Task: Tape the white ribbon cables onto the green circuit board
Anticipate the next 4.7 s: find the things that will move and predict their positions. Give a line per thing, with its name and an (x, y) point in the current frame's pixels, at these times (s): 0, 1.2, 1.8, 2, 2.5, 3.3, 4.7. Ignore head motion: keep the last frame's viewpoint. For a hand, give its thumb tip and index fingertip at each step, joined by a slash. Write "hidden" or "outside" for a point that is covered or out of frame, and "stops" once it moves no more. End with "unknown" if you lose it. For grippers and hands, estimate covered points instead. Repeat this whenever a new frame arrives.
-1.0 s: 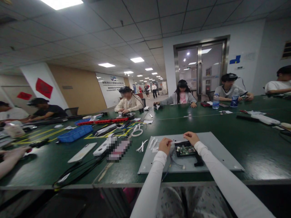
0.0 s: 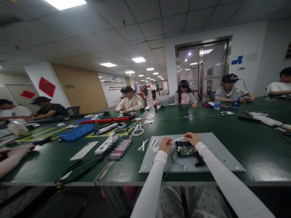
left hand: (169, 144)/(172, 141) (170, 143)/(173, 141) (169, 144)/(173, 141) (170, 144)/(173, 142) (173, 146)/(175, 144) (173, 147)/(175, 145) (174, 148)/(175, 148)

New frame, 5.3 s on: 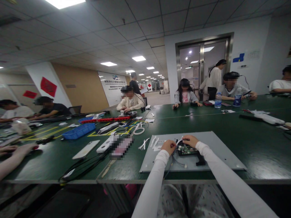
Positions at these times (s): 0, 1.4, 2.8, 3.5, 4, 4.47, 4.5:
white ribbon cable: (156, 143) (156, 143) hidden hidden (165, 139) (174, 143) (174, 143)
left hand: (174, 147)/(176, 146) (174, 147)/(176, 147) (163, 145)/(165, 142) (158, 146)/(159, 143) (162, 143)/(164, 140) (173, 146)/(173, 144) (173, 146)/(173, 144)

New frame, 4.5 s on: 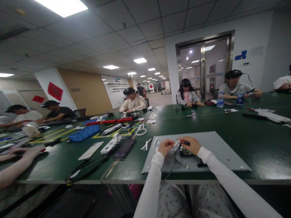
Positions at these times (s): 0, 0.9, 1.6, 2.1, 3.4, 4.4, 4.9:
white ribbon cable: (176, 143) (175, 144) (175, 148) (175, 154) stops
left hand: (175, 146)/(174, 144) (172, 145)/(171, 142) (171, 146)/(171, 144) (170, 152)/(174, 149) (171, 152)/(175, 150) (170, 153)/(173, 150) (169, 151)/(171, 149)
right hand: (183, 145)/(178, 140) (183, 146)/(181, 145) (182, 149)/(182, 149) (183, 156)/(182, 156) (184, 162)/(183, 160) (184, 160)/(178, 159) (183, 160)/(178, 159)

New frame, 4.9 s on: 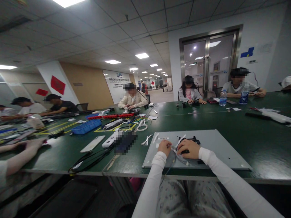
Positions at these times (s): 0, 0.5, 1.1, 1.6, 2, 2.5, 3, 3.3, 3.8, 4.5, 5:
white ribbon cable: (156, 139) (156, 139) (156, 139) (156, 137) (157, 135) (157, 134) (156, 133) (158, 129) (199, 147) (199, 150) (201, 149)
left hand: (169, 147)/(171, 145) (168, 147)/(171, 145) (168, 146)/(171, 145) (161, 139)/(163, 136) (157, 138)/(155, 136) (155, 140)/(156, 136) (155, 138)/(156, 136) (158, 134)/(159, 132) (193, 153)/(198, 151) (192, 152)/(194, 149) (192, 151)/(195, 151)
right hand: (183, 156)/(178, 155) (183, 156)/(178, 155) (184, 155)/(182, 157) (185, 146)/(182, 148) (185, 143)/(183, 144) (186, 143)/(183, 145) (186, 143)/(183, 144) (190, 139)/(187, 139) (204, 150)/(202, 140) (207, 148)/(207, 143) (208, 146)/(208, 145)

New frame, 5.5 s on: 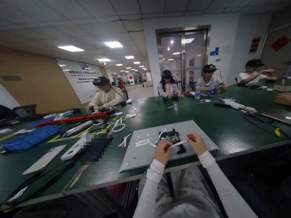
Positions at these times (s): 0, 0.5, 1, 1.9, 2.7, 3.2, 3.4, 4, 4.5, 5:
left hand: (171, 148)/(173, 146) (172, 148)/(175, 147) (173, 148)/(176, 148) (174, 150)/(177, 149) stops
right hand: (187, 139)/(187, 137) (189, 140)/(187, 138) (188, 141)/(187, 140) (187, 143)/(186, 142) (186, 143)/(186, 143) (186, 143)/(186, 143) (185, 143)/(186, 142) stops

